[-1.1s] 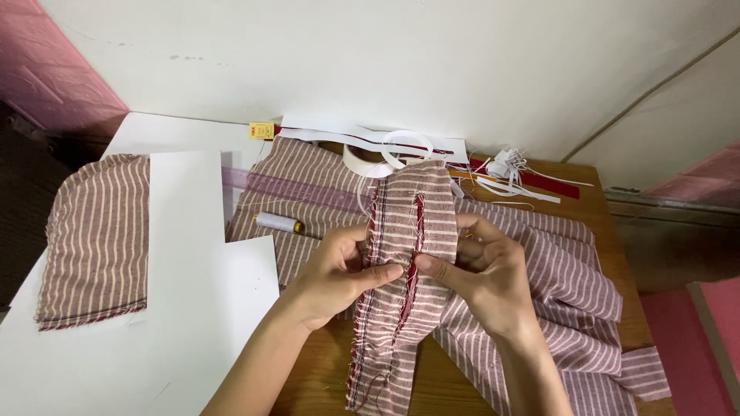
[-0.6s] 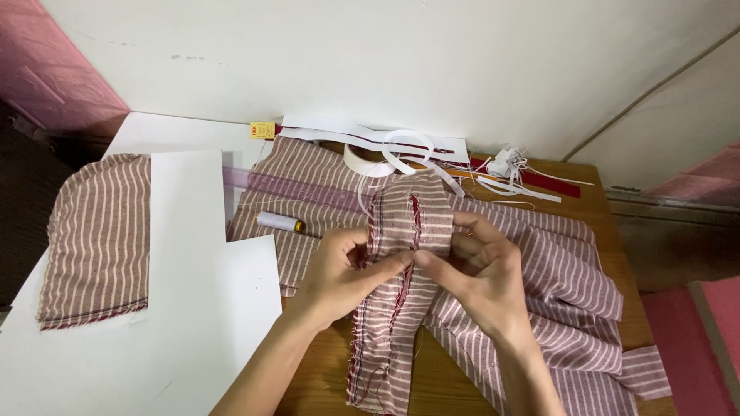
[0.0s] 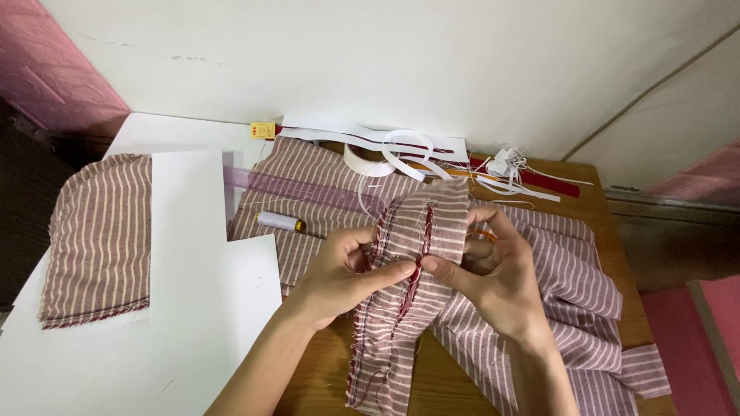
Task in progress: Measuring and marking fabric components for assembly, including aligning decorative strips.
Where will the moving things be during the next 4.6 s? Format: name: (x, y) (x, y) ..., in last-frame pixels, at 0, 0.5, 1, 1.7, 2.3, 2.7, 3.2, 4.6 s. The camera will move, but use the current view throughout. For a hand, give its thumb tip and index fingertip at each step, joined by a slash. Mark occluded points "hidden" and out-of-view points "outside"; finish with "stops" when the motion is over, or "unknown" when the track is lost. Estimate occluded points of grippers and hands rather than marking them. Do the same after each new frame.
left hand: (421, 275)/(405, 268) (413, 258)/(374, 279) (413, 260)/(380, 284) (419, 256)/(379, 281) (420, 262)/(383, 288) (420, 258)/(384, 285) (421, 248)/(392, 284) (412, 241)/(380, 276)
right hand: (426, 263)/(449, 223) (430, 257)/(465, 228) (425, 256)/(459, 212) (431, 250)/(468, 220) (435, 252)/(477, 234) (433, 249)/(478, 230) (432, 256)/(475, 233) (423, 250)/(470, 220)

